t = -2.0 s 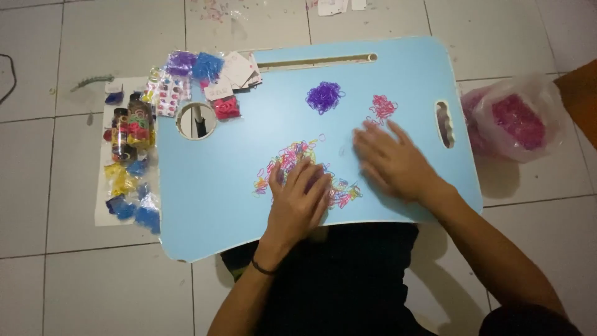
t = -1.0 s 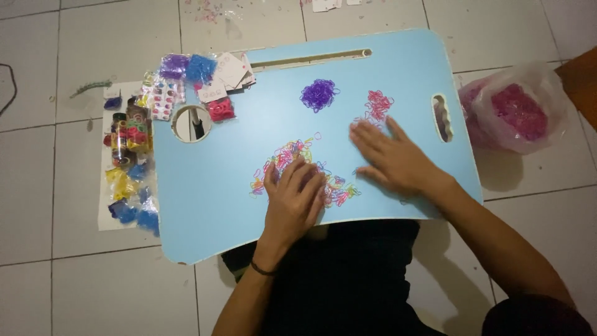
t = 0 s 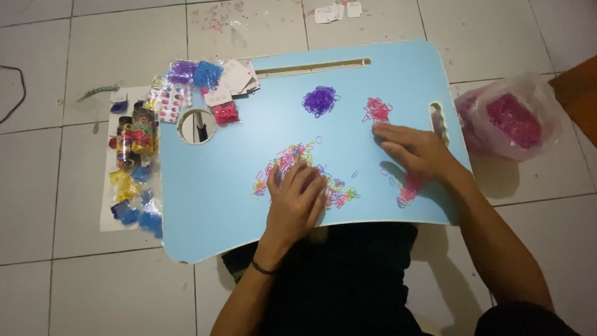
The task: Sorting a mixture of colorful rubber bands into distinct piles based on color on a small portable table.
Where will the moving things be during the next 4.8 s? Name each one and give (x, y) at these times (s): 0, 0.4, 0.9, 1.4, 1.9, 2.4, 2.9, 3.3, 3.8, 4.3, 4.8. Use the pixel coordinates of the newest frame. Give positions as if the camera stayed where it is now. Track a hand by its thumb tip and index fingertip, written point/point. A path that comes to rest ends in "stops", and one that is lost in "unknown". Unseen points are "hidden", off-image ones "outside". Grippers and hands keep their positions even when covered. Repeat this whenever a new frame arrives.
pile of mixed-color rubber bands: (302, 176) (302, 176) (302, 176) (302, 176) (302, 176) (302, 176) (302, 176) (302, 176) (302, 176) (283, 180) (303, 175)
left hand: (323, 194)/(322, 179) (318, 191)/(319, 176) (313, 174)/(314, 157) (258, 154)/(286, 127) (374, 227)/(369, 169) (386, 216)/(376, 153) (370, 219)/(361, 155) (238, 179)/(245, 147) (272, 179)/(265, 158) (266, 179)/(262, 158) (307, 198)/(284, 156)
right hand: (387, 147)/(378, 132) (352, 146)/(344, 120) (346, 201)/(347, 158) (300, 213)/(299, 154) (312, 202)/(311, 138) (317, 185)/(300, 181) (328, 177)/(321, 136) (392, 155)/(376, 136) (318, 221)/(346, 157) (281, 200)/(287, 144) (306, 209)/(312, 145)

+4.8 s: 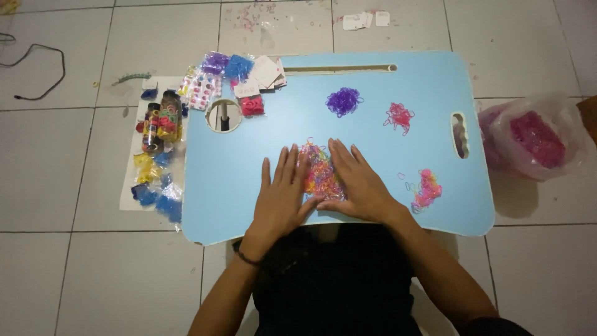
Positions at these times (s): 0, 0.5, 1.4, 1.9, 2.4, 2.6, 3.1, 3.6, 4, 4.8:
pile of mixed-color rubber bands: (319, 172) (330, 168) (325, 159) (327, 164) (330, 165) (331, 166) (331, 167) (331, 167) (331, 171) (331, 173)
left hand: (319, 196)/(302, 152) (321, 179)/(325, 148) (315, 171)/(319, 161) (321, 173)/(329, 152) (318, 167)/(322, 157) (321, 174)/(322, 168) (320, 171)/(322, 162) (320, 173)/(324, 163) (322, 176)/(330, 164) (321, 169)/(326, 159)
right hand: (318, 208)/(332, 143) (337, 187)/(338, 170) (333, 196)/(337, 165) (329, 197)/(332, 164) (329, 193)/(337, 155) (330, 195)/(336, 162) (329, 194)/(336, 157) (333, 188)/(342, 155) (336, 192)/(338, 167) (328, 193)/(331, 160)

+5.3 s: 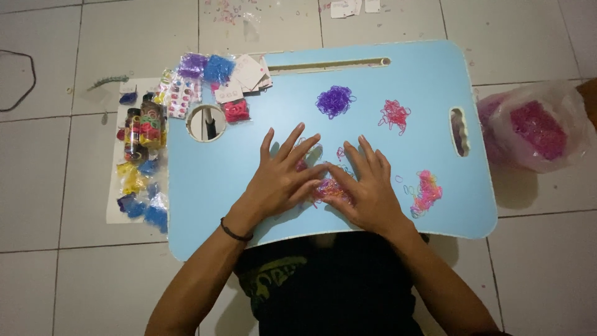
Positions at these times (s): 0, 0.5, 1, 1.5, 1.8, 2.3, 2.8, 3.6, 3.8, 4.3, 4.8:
pile of mixed-color rubber bands: (327, 188) (325, 186) (328, 188) (328, 188) (328, 188) (328, 188) (328, 188) (324, 188) (322, 186) (308, 185) (311, 187)
left hand: (317, 186)/(325, 170) (314, 179)/(314, 168) (318, 181)/(322, 151) (313, 177)/(317, 156) (314, 178)/(318, 157) (313, 177)/(317, 156) (311, 175)/(315, 155) (305, 169)/(310, 146) (309, 174)/(320, 149) (298, 167)/(301, 160) (298, 164)/(298, 156)
right hand: (324, 201)/(329, 167) (331, 190)/(344, 157) (347, 178)/(350, 151) (371, 161)/(355, 147) (384, 164)/(364, 150) (398, 130)/(404, 101) (369, 95)/(383, 64) (336, 216)/(349, 157) (312, 204)/(331, 149) (322, 197)/(323, 170) (328, 194)/(331, 166)

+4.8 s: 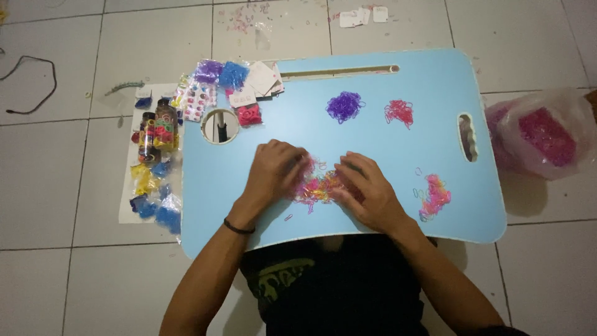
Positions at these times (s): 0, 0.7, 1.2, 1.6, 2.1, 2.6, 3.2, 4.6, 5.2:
right hand: (334, 193)/(337, 165) (338, 188)/(340, 164) (339, 184)/(340, 162) (321, 162)/(322, 157) (318, 172)/(316, 157) (319, 171)/(320, 166) (323, 166)/(325, 158) (323, 168)/(315, 158) (325, 163)/(320, 160)

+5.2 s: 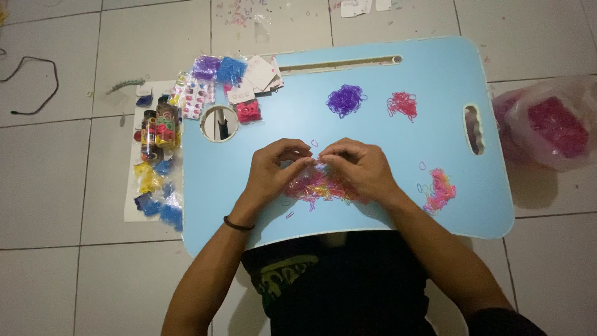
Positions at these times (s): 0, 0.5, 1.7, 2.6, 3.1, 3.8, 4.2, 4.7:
pile of mixed-color rubber bands: (318, 183) (318, 183) (312, 183) (301, 189) (308, 194) (319, 198) stops
small pinch of red rubber bands: (318, 159) (365, 144) (395, 135) stops
left hand: (308, 161)/(307, 148) (299, 150)/(300, 145) (294, 156)/(298, 148) (299, 158)/(300, 149) (305, 168)/(310, 157) (309, 166)/(307, 161) (309, 165)/(308, 159) (317, 171)/(315, 164)
right hand: (327, 159)/(321, 156) (370, 143)/(369, 137) (335, 191)/(329, 156) (319, 195)/(317, 172) (327, 197)/(321, 173) (325, 178)/(323, 161) (324, 169)/(325, 162) (326, 166)/(328, 160)

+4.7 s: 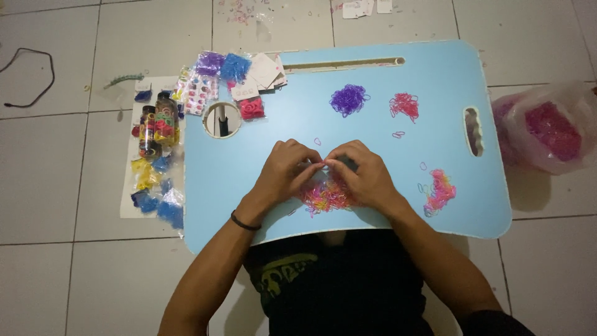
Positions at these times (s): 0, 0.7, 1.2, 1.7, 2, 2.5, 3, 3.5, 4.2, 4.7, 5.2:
left hand: (320, 169)/(318, 162) (316, 164)/(319, 157) (317, 165)/(319, 154) (321, 170)/(321, 156) (319, 170)/(319, 163) (313, 162)/(312, 153) (311, 158)/(309, 153) (306, 155)/(304, 148) (307, 156)/(308, 131) (305, 157)/(305, 135) (301, 153)/(299, 136)
right hand: (329, 164)/(330, 158) (330, 163)/(331, 156) (346, 158)/(343, 158) (338, 164)/(335, 165) (330, 164)/(326, 165) (328, 155)/(326, 155) (327, 153)/(325, 152) (325, 152)/(322, 142) (319, 156)/(314, 153) (359, 136)/(356, 134) (411, 139)/(411, 135)

